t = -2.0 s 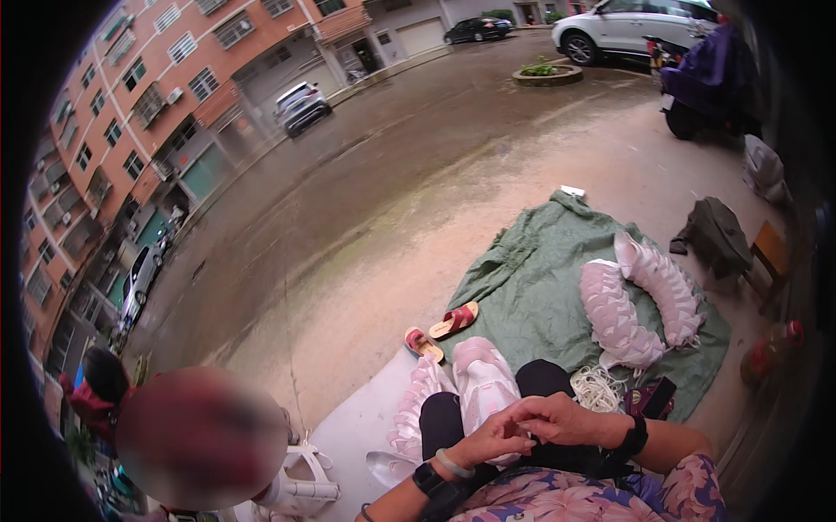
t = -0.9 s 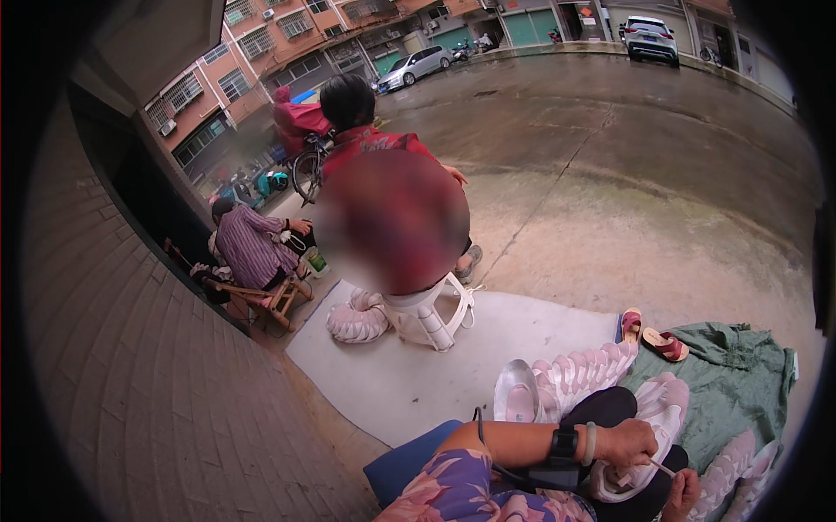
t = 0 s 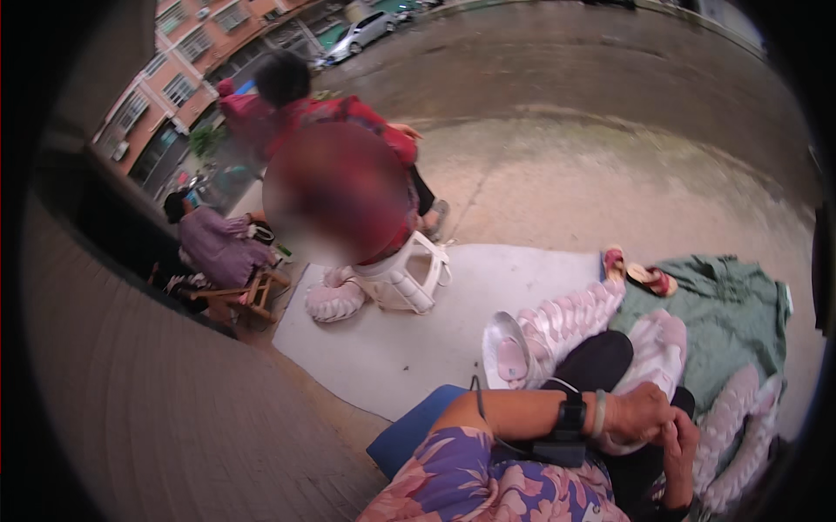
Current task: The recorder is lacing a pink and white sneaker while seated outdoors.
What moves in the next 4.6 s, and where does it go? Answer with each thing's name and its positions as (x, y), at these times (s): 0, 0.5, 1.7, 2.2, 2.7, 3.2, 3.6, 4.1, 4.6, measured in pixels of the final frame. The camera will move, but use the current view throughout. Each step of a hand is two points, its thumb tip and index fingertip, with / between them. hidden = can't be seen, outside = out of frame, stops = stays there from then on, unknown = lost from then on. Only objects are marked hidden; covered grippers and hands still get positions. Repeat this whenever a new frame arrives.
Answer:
white shoelace: (662, 399) (653, 394) (658, 375) (658, 373) (656, 375) (655, 377) (653, 374) (650, 376) (647, 368)
left hand: (658, 429)/(655, 423) (647, 402)/(648, 397) (652, 374)/(650, 369) (652, 372)/(650, 368) (650, 376)/(649, 370) (644, 382)/(647, 371) (644, 383)/(649, 372) (646, 378)/(647, 372) (622, 341)/(619, 345)
right hand: (666, 423)/(664, 413) (656, 403)/(656, 398) (666, 385)/(667, 387) (663, 383)/(666, 386) (660, 386)/(664, 383) (663, 385)/(665, 383) (658, 378)/(661, 378) (654, 380)/(655, 379) (665, 391)/(666, 386)

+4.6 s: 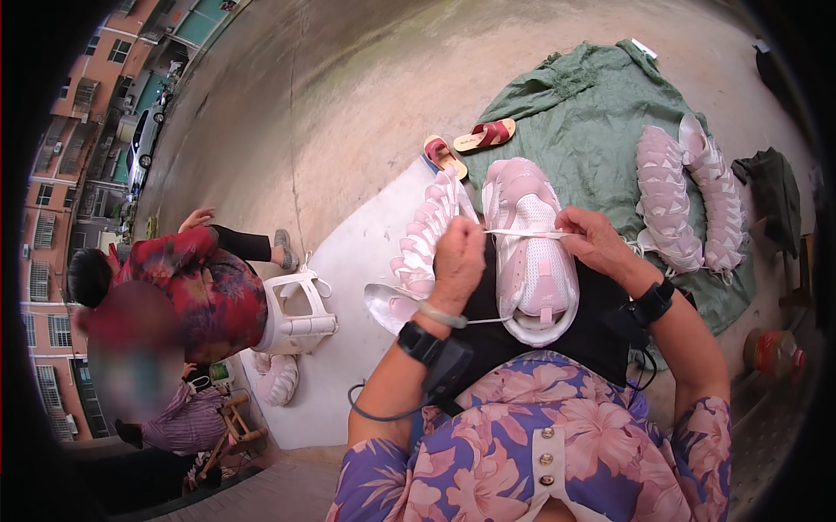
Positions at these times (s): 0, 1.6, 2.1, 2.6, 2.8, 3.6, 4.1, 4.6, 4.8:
white shoelace: (522, 234) (520, 225) (487, 262) (481, 243) (529, 229) (542, 233) (541, 231) (526, 231) (528, 232)
left hand: (473, 230)/(472, 236) (176, 209)/(181, 200) (112, 211)/(117, 200) (84, 219)/(90, 221) (159, 206)/(161, 216) (539, 259)/(549, 241) (538, 260)/(542, 249) (491, 233)/(494, 235) (498, 228)/(501, 230)

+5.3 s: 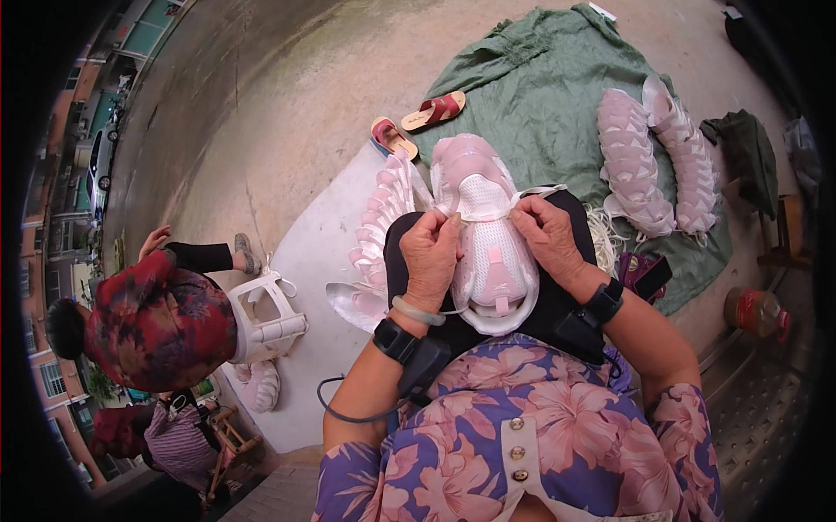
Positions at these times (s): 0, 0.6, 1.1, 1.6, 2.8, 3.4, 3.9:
white shoelace: (485, 218) (491, 216) (480, 219) (468, 228) (504, 228) (476, 222) (513, 229)
left hand: (458, 216)/(458, 229) (471, 219)/(460, 217) (482, 247)/(457, 204) (463, 243)/(458, 225) (461, 226)/(430, 191) (452, 209)/(430, 188) (499, 225)/(497, 223)
right hand: (515, 215)/(515, 215) (518, 217)/(518, 218) (508, 223)/(509, 217) (477, 241)/(485, 237) (640, 329)/(645, 328) (495, 260)/(512, 195) (520, 249)/(521, 204)

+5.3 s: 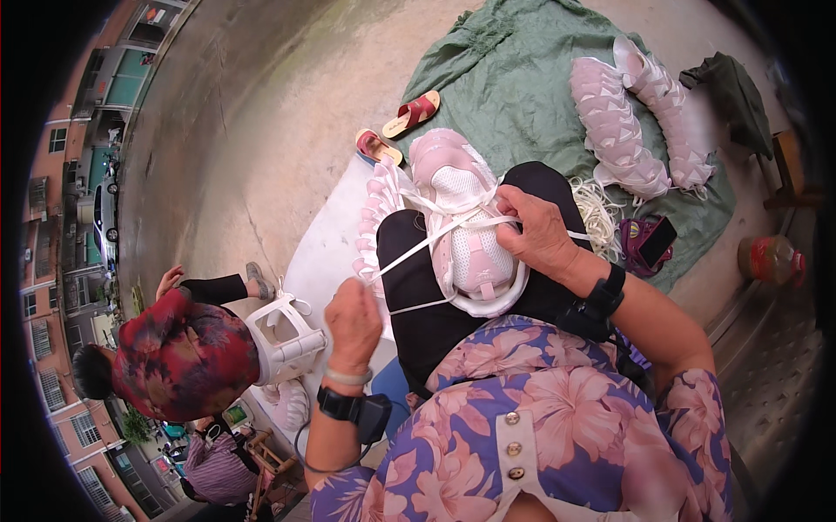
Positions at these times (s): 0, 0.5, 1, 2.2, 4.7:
pink and white sneaker: (464, 217) (459, 219) (460, 219) (461, 220) (437, 281)
white shoelace: (460, 219) (451, 217) (450, 214) (452, 215) (438, 247)
left hand: (366, 288)/(363, 294) (229, 351)/(235, 350) (195, 327)/(202, 329) (202, 347)/(213, 350) (388, 212)/(390, 219)
right hand: (504, 229)/(500, 194) (487, 207)/(494, 183) (494, 155)/(490, 160) (501, 164)/(509, 184) (577, 171)/(557, 159)

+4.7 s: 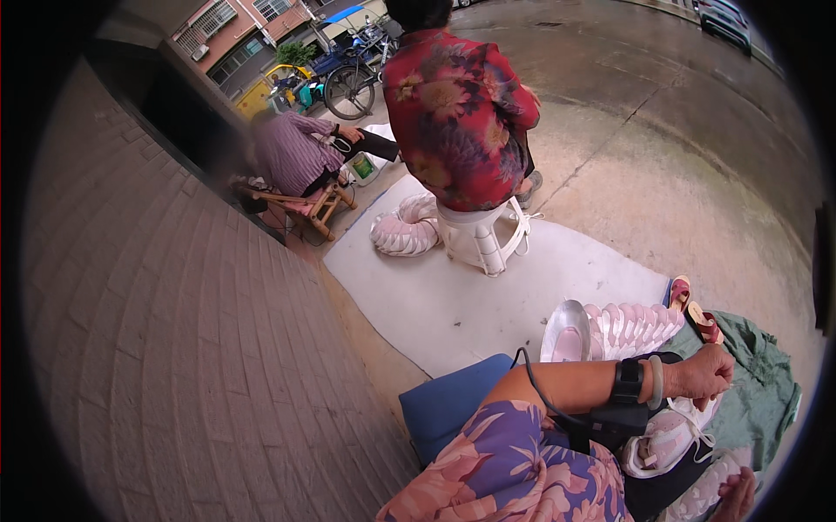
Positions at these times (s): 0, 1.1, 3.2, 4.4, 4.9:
pink and white sneaker: (673, 428) (703, 420) (682, 415) stops
white shoelace: (690, 420) (702, 421) (686, 438) stops
left hand: (721, 390)/(719, 393) (699, 419)/(696, 423) (668, 494)/(648, 498) (655, 499)/(637, 494) outside/(643, 517)
right hand: (730, 484)/(732, 472) (706, 421)/(700, 415) (699, 412)/(700, 407) (693, 394)/(692, 402) (695, 385)/(692, 395)

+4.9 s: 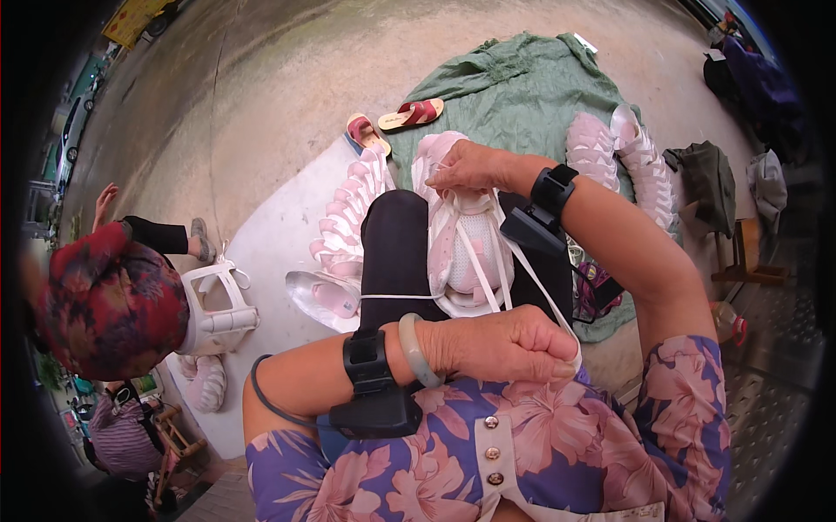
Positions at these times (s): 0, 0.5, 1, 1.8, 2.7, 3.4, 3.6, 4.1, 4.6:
white shoelace: (486, 241) (491, 235) (498, 232) (495, 240) (480, 212) (504, 259) (547, 220) (522, 234) (491, 227)
left hand: (570, 376)/(536, 381) (569, 367)/(542, 381) (575, 362)/(549, 380) (586, 402)/(565, 412) (545, 328)/(528, 346) (597, 415)/(583, 410) (572, 416)/(560, 404) (358, 345)/(374, 332) (393, 259)/(388, 238)
right hand: (431, 189)/(445, 196) (479, 215)/(486, 212) (496, 183)/(494, 192) (463, 194)/(479, 194) (496, 214)/(505, 211) (490, 224)/(485, 214) (572, 202)/(562, 191) (655, 253)/(647, 250) (613, 277)/(606, 279)

